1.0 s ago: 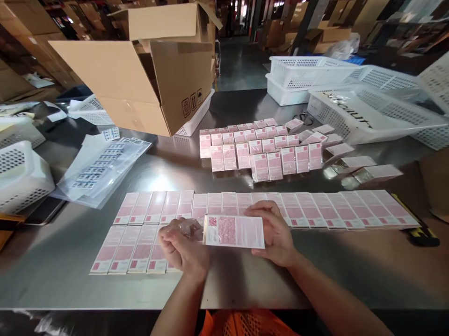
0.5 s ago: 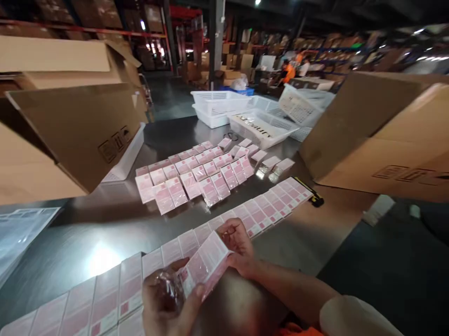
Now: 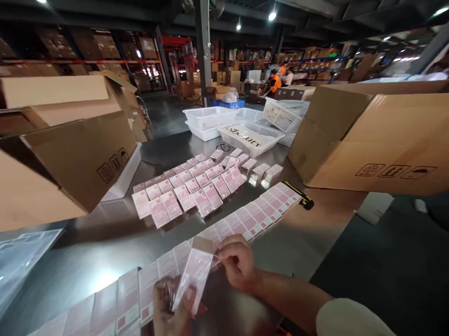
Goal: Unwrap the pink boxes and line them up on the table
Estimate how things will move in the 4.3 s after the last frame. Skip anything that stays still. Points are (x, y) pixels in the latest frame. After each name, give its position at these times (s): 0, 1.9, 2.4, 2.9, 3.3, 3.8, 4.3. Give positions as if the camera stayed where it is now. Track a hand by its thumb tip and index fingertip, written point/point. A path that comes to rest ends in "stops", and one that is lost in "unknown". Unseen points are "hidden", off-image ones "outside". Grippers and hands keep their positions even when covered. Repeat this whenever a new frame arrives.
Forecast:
pink box: (194, 275) outside outside outside stops
pink box: (202, 203) (202, 203) (202, 203) (202, 203) (201, 199) (185, 235) outside
right hand: (224, 252)/(218, 255) outside outside (172, 302)/(162, 279) (202, 211)/(188, 193) (190, 242)/(196, 227) outside

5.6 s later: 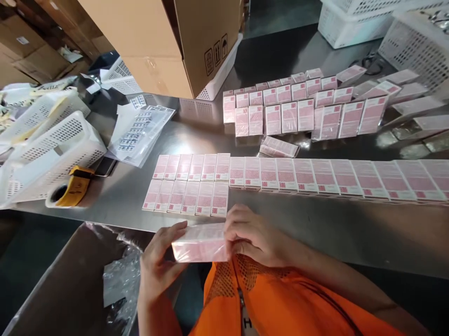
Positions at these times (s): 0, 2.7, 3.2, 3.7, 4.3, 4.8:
pink box: (201, 243) (236, 205) (236, 200) (236, 196) stops
pink box: (279, 147) (279, 147) (279, 147) (274, 144) (218, 214) (221, 220)
clear plastic wrapper: hidden hidden hidden hidden (220, 214) (230, 219)
right hand: (225, 253)/(230, 255) (235, 228)/(229, 214) (232, 223)/(228, 207) (271, 148)/(269, 134) (232, 228)/(231, 203) (250, 224)/(244, 226)

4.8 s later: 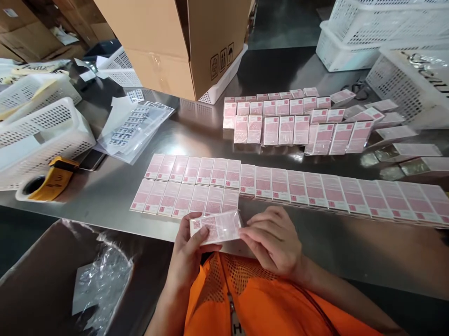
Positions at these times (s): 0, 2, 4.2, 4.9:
pink box: (216, 228) (212, 262) (246, 211) (248, 207)
clear plastic wrapper: (223, 227) (175, 253) (108, 267) hidden
left hand: (206, 224)/(198, 216) (173, 244)/(180, 259) (113, 271)/(90, 280) unknown
right hand: (243, 233)/(238, 235) (249, 293)/(237, 237) (241, 231)/(238, 212) (255, 138)/(255, 117)

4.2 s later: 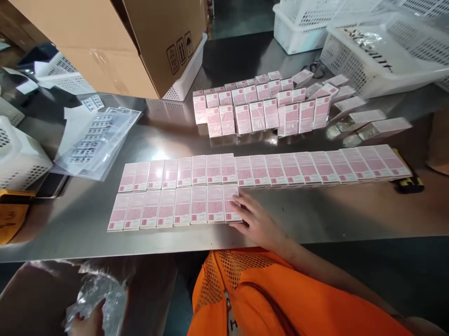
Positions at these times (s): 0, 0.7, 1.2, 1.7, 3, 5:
pink box: (227, 120) (230, 123) (189, 219) (189, 247) (184, 236) (248, 202)
clear plastic wrapper: hidden hidden (191, 217) (185, 249) (149, 242) hidden
right hand: (231, 223)/(225, 206) (229, 128)/(225, 106) (203, 232)/(208, 213) (211, 246)/(208, 249) (215, 245)/(209, 243) (252, 215)/(252, 187)

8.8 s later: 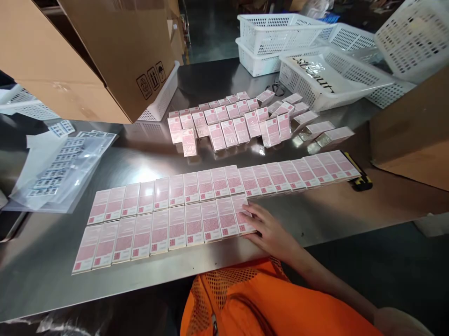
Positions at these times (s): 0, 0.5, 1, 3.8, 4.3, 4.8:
pink box: (272, 132) (272, 130) (262, 141) (267, 213) (288, 216) (288, 216)
right hand: (245, 232)/(236, 216) (281, 132)/(267, 113) (260, 151)/(259, 135) (259, 232)/(259, 215) (289, 210)/(301, 185) (311, 192)/(329, 165)

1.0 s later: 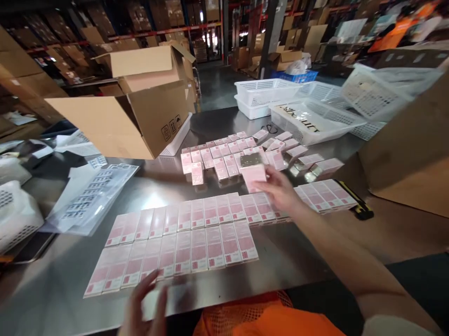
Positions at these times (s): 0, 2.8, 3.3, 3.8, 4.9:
pink box: (253, 173) (263, 235) (277, 235) stops
right hand: (251, 180)/(252, 168) (262, 260)/(260, 242) (288, 236)/(296, 211) (311, 219)/(323, 192) (298, 214)/(311, 188)

